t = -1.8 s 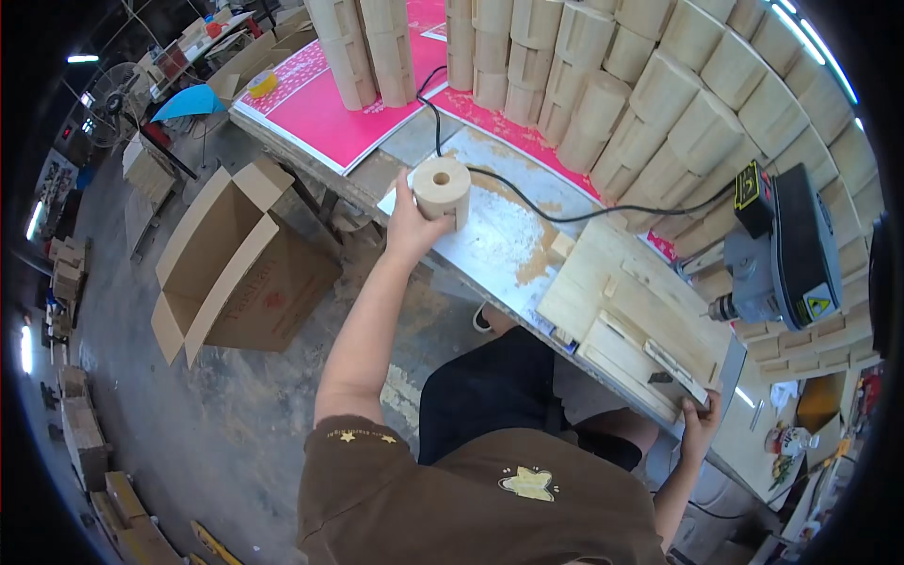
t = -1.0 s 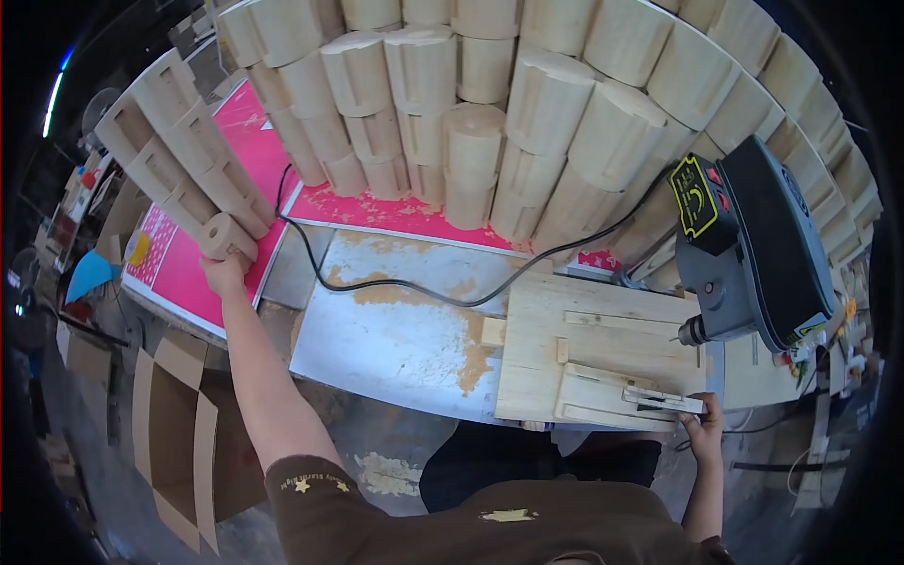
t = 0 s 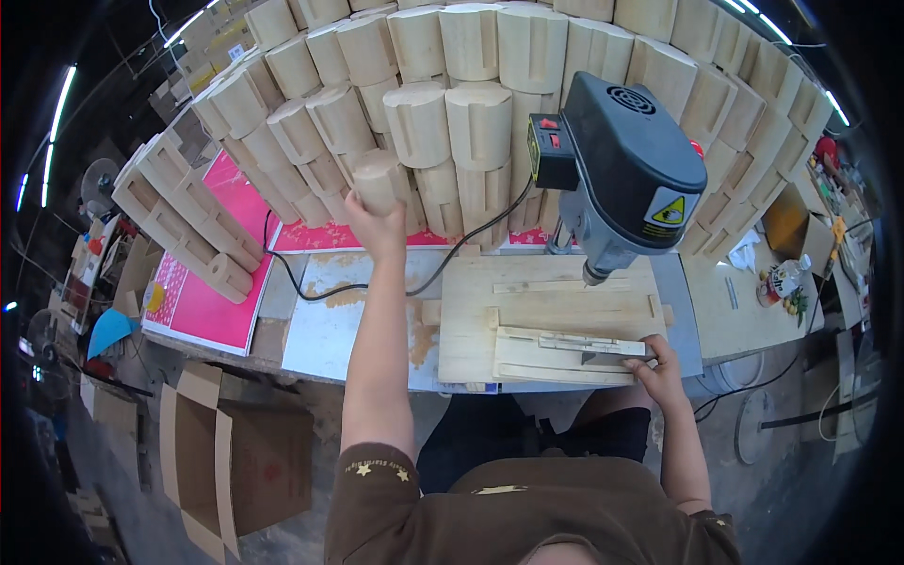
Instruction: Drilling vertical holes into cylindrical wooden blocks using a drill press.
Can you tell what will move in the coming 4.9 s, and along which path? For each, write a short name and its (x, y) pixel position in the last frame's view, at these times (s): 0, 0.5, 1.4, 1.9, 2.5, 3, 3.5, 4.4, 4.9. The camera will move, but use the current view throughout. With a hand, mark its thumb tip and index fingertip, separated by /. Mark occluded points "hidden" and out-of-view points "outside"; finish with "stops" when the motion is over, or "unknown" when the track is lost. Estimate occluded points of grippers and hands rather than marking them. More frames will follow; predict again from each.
cylindrical wooden block: (380, 182) (375, 222) (389, 246) stops
cylindrical wooden block: (418, 124) (434, 218) (503, 272) (500, 365) (513, 341) (512, 377) (525, 366) (575, 300) (555, 300)
wooden sliding jig with guide arm: (572, 355) (569, 349) (573, 352) (578, 361) (586, 353) (588, 348) (591, 349) (606, 297) (592, 301)
left hand: (400, 199)/(357, 190) (388, 227)/(354, 229) (507, 299)/(466, 268) (457, 368)/(453, 294) (500, 349)/(471, 313) (513, 359)/(499, 330) (527, 338)/(518, 327) (547, 342)/(529, 299) (520, 337)/(513, 305)
right hand: (629, 363)/(638, 349) (625, 356)/(633, 341) (627, 359)/(635, 346) (634, 354)/(636, 338) (630, 359)/(631, 341) (630, 337)/(626, 318) (630, 342)/(623, 322) (630, 297)/(635, 273) (689, 202)/(692, 185)

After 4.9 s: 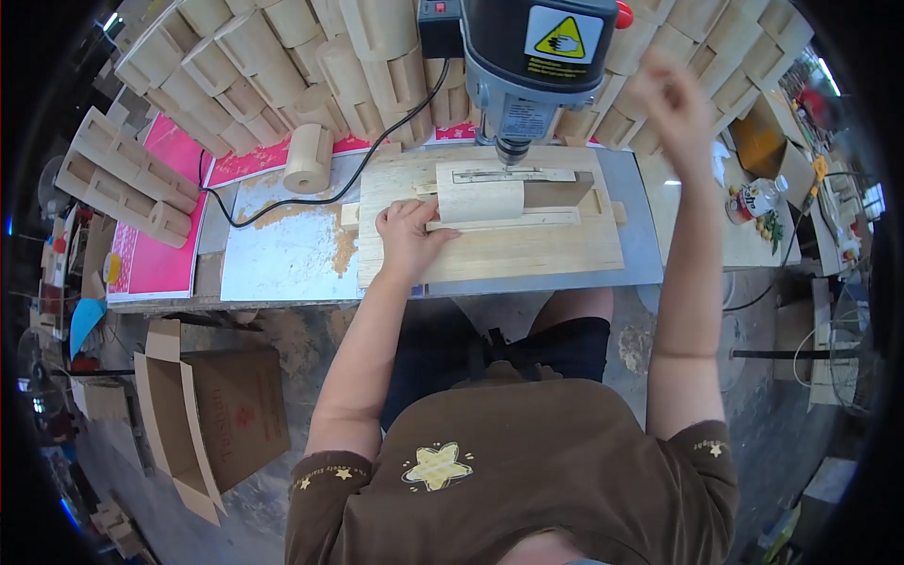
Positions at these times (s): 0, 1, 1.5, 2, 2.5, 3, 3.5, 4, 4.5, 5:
cylindrical wooden block: (480, 191) (480, 189) (513, 190) (504, 189) (462, 196) (480, 183) (372, 242) (463, 247) (519, 216) (488, 190)
wooden sliding jig with guide arm: (533, 198) (533, 196) (565, 198) (554, 195) (551, 183) (531, 186) (507, 238) (524, 247) (566, 222) (537, 196)
drill press feed lever with red knob: (620, 18) (590, 137) (602, 56) (594, 123) (601, 116) (609, 35) (609, 35) hidden hidden hidden
left hand: (454, 238)/(444, 204) (454, 235)/(444, 206) (485, 233)/(473, 200) (479, 233)/(468, 200) (455, 234)/(449, 217) (472, 214)/(464, 192) (348, 256)/(345, 245) (438, 231)/(431, 258) (500, 277)/(476, 223) (460, 234)/(447, 202)
right hand: (632, 83)/(636, 66) (572, 175)/(573, 160) outside/(605, 7) (591, 164)/(591, 165) (564, 129)/(580, 146) (561, 112)/(564, 91) (562, 231)/(566, 214) (554, 237)/(561, 215) (568, 226)/(577, 189) (555, 183)/(566, 149)

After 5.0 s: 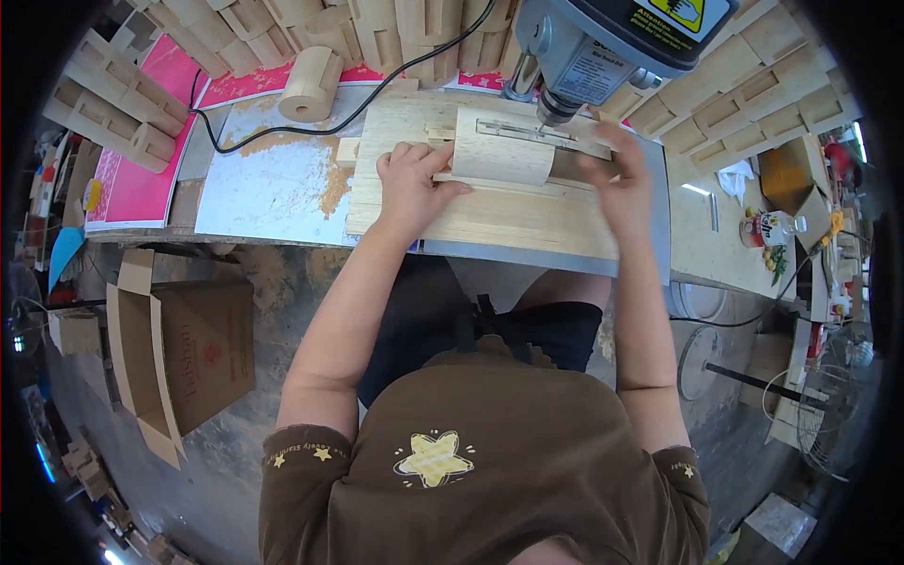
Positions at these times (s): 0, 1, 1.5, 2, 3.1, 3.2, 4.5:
cylindrical wooden block: (503, 147) (500, 147) (531, 157) (528, 156) (499, 149) (497, 151) (497, 192)
wooden sliding jig with guide arm: (558, 165) (555, 166) (587, 174) (583, 170) (562, 163) (556, 163) (557, 214)
drill press feed lever with red knob: hidden (639, 117) (686, 48) (654, 112) outside outside hidden
left hand: (463, 190)/(455, 153) (461, 190)/(455, 158) (483, 195)/(480, 155) (485, 194)/(482, 155) (480, 183)/(478, 156) (478, 185)/(476, 157) (479, 181)/(462, 199)
right hand: (581, 156)/(601, 123) (610, 157)/(612, 143) outside (656, 141)/(654, 152) (584, 140)/(593, 100) (570, 158)/(578, 118) (578, 213)/(585, 184)

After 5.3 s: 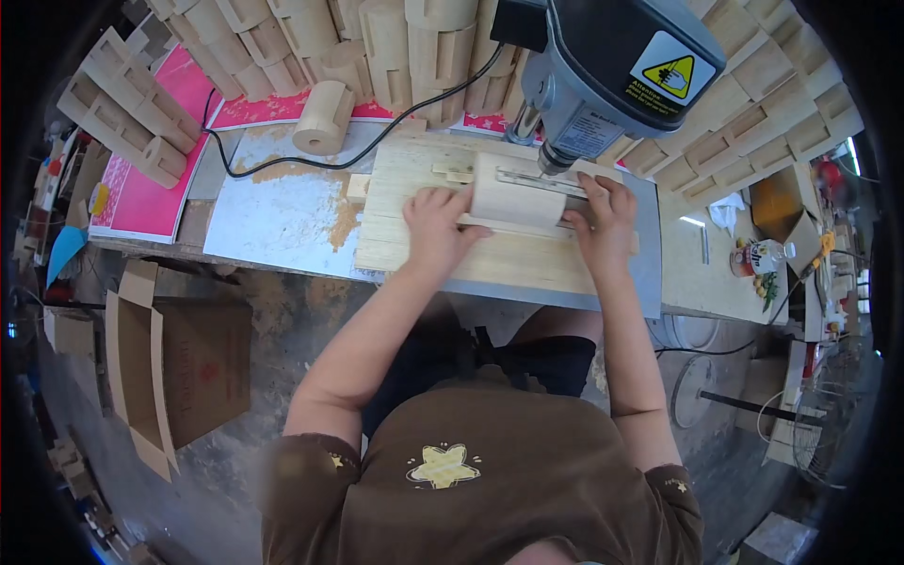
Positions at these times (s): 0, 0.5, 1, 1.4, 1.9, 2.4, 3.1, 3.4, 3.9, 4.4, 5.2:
cylindrical wooden block: (518, 192) (523, 190) (511, 189) (511, 189) (540, 195) (546, 195) (543, 196) (466, 219) (453, 263) (395, 290) (131, 143)
wooden sliding jig with guide arm: (568, 208) (571, 210) (561, 207) (561, 207) (585, 213) (583, 214) (585, 211) (543, 236) (515, 268) (505, 290) (539, 274)
drill press feed lever with red knob: hidden (713, 63) (635, 170) (668, 161) (677, 132) (631, 170) (704, 60) stops
left hand: (484, 235)/(476, 185) (468, 232)/(463, 187) (467, 231)/(464, 189) (470, 233)/(466, 191) (496, 232)/(493, 192) (495, 235)/(495, 193) (505, 227)/(494, 195) (426, 242)/(418, 216) (411, 236)/(402, 262) (395, 266)/(384, 277) (147, 142)/(131, 138)
right hand: (571, 213)/(581, 176) (705, 42)/(697, 33) (617, 206)/(618, 190) (676, 163)/(674, 159) (700, 110)/(691, 125) (605, 205)/(608, 196) (600, 191)/(607, 172) (589, 242)/(601, 219) (562, 267)/(574, 242) (556, 287)/(564, 264) (606, 302)/(614, 279)

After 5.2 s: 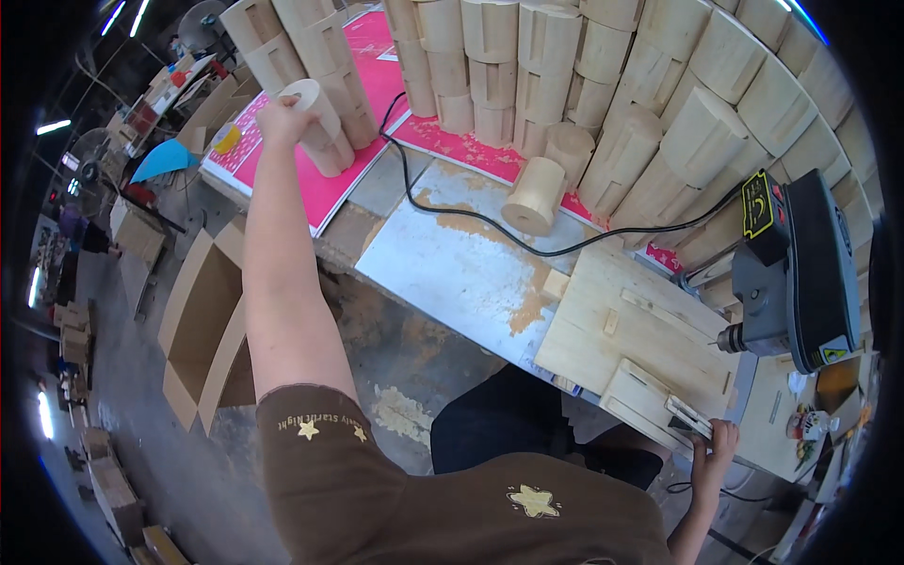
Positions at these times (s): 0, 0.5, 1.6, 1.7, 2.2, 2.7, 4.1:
cylindrical wooden block: (534, 195) (534, 195) (612, 373) (615, 374) (622, 373) (651, 391) (654, 326)
wooden sliding jig with guide arm: (655, 404) (654, 410) (657, 399) (659, 401) (669, 399) (680, 405) (687, 350)
drill press feed lever with red knob: (840, 281) (840, 281) (840, 281) hidden hidden hidden (780, 343)
left hand: (319, 116)/(300, 102) (314, 102)/(288, 86) (607, 351)/(602, 323) (613, 352)/(606, 327) (626, 342)/(614, 328) (622, 412)/(620, 368) (614, 346)/(627, 323)
right hand: (696, 442)/(710, 426) (695, 447)/(709, 430) (694, 408)/(707, 392) (694, 410)/(708, 393) (701, 409)/(714, 392) (683, 408)/(726, 390) (777, 379)/(783, 361)

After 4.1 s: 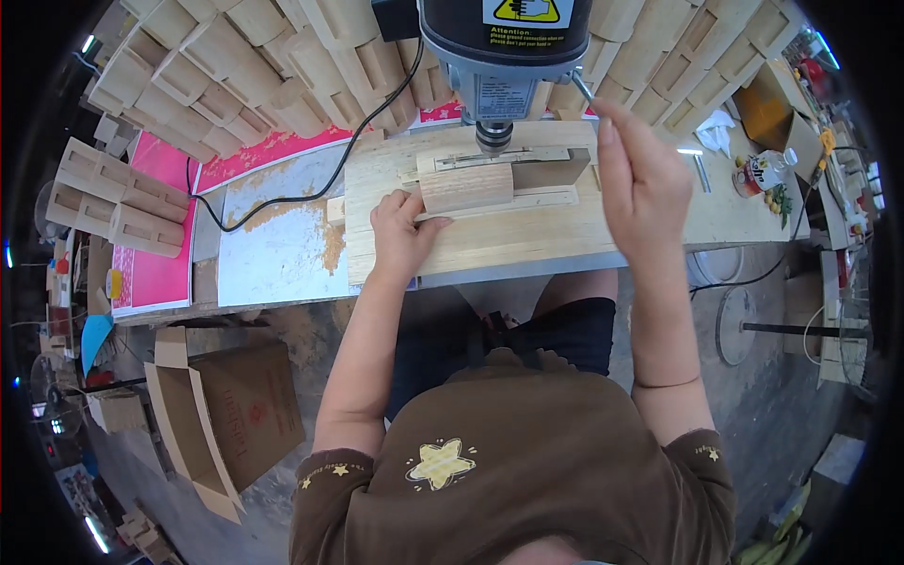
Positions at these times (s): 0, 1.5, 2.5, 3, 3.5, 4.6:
cylindrical wooden block: (465, 178) (502, 176) (452, 206) (406, 268) (415, 269) (491, 174)
wooden sliding jig with guide arm: (524, 177) (556, 177) (526, 205) (504, 259) (511, 257) (540, 174)
drill press feed lever with red knob: (585, 92) (580, 121) hidden hidden hidden hidden
left hand: (442, 222)/(434, 194) (475, 219)/(462, 183) (428, 240)/(418, 219) (373, 266)/(375, 284) (388, 267)/(387, 279) (472, 225)/(445, 181)
right hand: (600, 127)/(593, 103) (561, 160)/(565, 149) (566, 197)/(579, 175) (550, 248)/(565, 222) (560, 245)/(571, 217) (549, 175)/(553, 140)

